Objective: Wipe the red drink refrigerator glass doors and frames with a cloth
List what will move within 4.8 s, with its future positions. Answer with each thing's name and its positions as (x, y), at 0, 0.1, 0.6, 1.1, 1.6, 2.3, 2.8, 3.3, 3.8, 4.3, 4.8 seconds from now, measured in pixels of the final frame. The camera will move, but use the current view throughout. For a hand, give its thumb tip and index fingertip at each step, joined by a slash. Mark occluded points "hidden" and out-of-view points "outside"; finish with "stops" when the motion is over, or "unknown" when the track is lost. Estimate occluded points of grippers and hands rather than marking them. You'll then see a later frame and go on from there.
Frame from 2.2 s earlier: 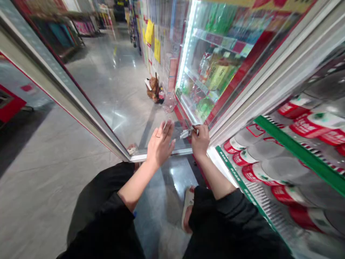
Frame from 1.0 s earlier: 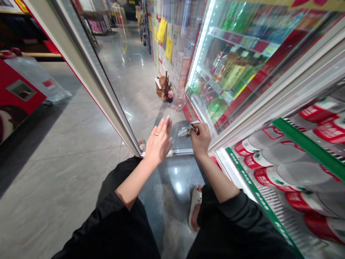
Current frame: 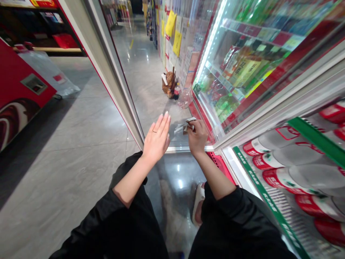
white cleaning cloth: (184, 127) (188, 123) (177, 124) (173, 126) (163, 126) (159, 118) (151, 120) (142, 116) (140, 116) (144, 124) (147, 129)
left hand: (165, 135)/(170, 117) (163, 135)/(168, 116) (161, 136)/(166, 117) (151, 135)/(154, 113) (145, 134)/(143, 113) (137, 134)/(137, 114) (133, 134)/(132, 114) (130, 136)/(132, 114) (127, 137)/(133, 117) (127, 137)/(132, 118) (129, 139)/(133, 119)
right hand: (191, 127)/(188, 125) (195, 123)/(192, 121) (183, 125)/(179, 122) (179, 128)/(175, 125) (170, 125)/(167, 123) (167, 118)/(163, 115) (159, 120)/(154, 117) (146, 119)/(141, 116) (146, 117)/(139, 113) (150, 123)/(146, 121) (154, 128)/(150, 125)

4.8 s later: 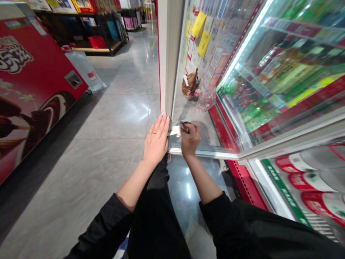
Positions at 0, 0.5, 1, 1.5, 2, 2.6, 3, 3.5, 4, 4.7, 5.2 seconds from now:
white cleaning cloth: (178, 129) (181, 134) (182, 134) (185, 133) (200, 134) (205, 136) (209, 140) (214, 140) (216, 137) (214, 140) (216, 138)
left hand: (163, 138)/(169, 119) (163, 140)/(169, 120) (165, 144)/(173, 124) (166, 145)/(173, 125) (175, 146)/(183, 128) (186, 147)/(197, 129) (191, 147)/(202, 130) (200, 147)/(213, 129) (201, 147)/(216, 128) (196, 145)/(211, 126) (196, 144)/(211, 124)
right hand: (184, 129)/(181, 126) (188, 133)/(183, 131) (188, 135)/(183, 132) (192, 134)/(188, 131) (205, 135)/(200, 133) (210, 137)/(206, 134) (214, 141)/(209, 138) (221, 140)/(216, 137) (219, 140)/(222, 132) (209, 143)/(214, 137) (211, 139)/(218, 135)

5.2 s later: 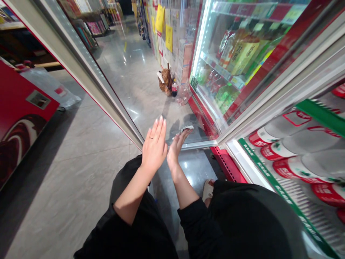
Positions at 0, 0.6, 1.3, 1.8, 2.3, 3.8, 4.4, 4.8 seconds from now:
white cleaning cloth: (185, 129) (197, 123) (203, 128) (212, 128) (217, 127) (219, 130) (204, 131) (206, 132)
left hand: (161, 141)/(166, 119) (164, 141)/(170, 120) (175, 140)/(186, 119) (185, 140)/(196, 123) (191, 141)/(201, 126) (193, 140)/(203, 126) (184, 143)/(193, 129) (175, 143)/(187, 125)
right hand: (179, 133)/(188, 126) (188, 128)/(201, 122) (200, 129)/(209, 125) (208, 127)/(217, 124) (217, 127)/(224, 124) (218, 131)/(225, 128) (202, 133)/(209, 128) (201, 134)/(210, 129)

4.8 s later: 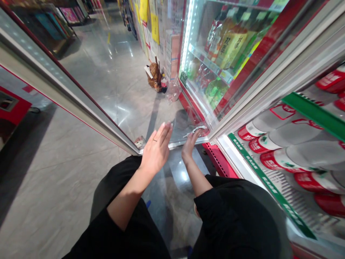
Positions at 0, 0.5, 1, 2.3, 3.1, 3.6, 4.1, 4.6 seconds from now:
white cleaning cloth: (196, 130) (192, 131) (188, 130) (177, 127) (163, 131) (165, 132) (156, 133) (150, 135)
left hand: (164, 144)/(175, 125) (159, 145)/(167, 127) (145, 147)/(149, 126) (130, 154)/(134, 133) (128, 154)/(128, 132) (124, 153)/(108, 133) (123, 155)/(109, 133) (122, 154)/(103, 135)
right hand: (191, 132)/(200, 126) (189, 132)/(198, 128) (187, 132)/(195, 126) (169, 133)/(181, 126) (152, 141)/(160, 129) (157, 142)/(163, 129) (154, 145)/(143, 139) (150, 145)/(137, 141)

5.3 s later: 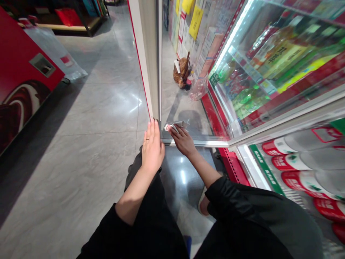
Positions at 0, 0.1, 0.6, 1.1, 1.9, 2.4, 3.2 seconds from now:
white cleaning cloth: (174, 126) (172, 127) (172, 131) (174, 132) (196, 134) (210, 133) (223, 135)
left hand: (158, 143)/(157, 120) (157, 144)/(157, 121) (158, 148)/(163, 129) (162, 149)/(170, 133) (176, 154)/(184, 140) (185, 152)/(194, 137) (208, 152)/(219, 140)
right hand: (175, 138)/(166, 129) (172, 139)/(163, 131) (169, 143)/(161, 135) (174, 142)/(165, 137) (196, 143)/(188, 135) (208, 143)/(199, 135) (218, 145)/(216, 134)

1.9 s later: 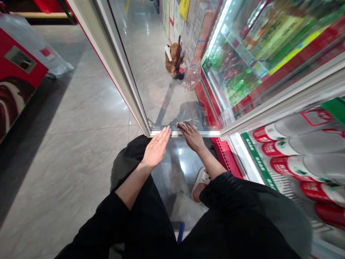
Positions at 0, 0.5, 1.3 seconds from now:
white cleaning cloth: (184, 124) (199, 123) (213, 124)
left hand: (162, 146)/(171, 131) (172, 144)/(180, 127) (195, 142)/(206, 129)
right hand: (185, 135)/(176, 126) (198, 133)/(188, 125) (208, 135)/(206, 124)

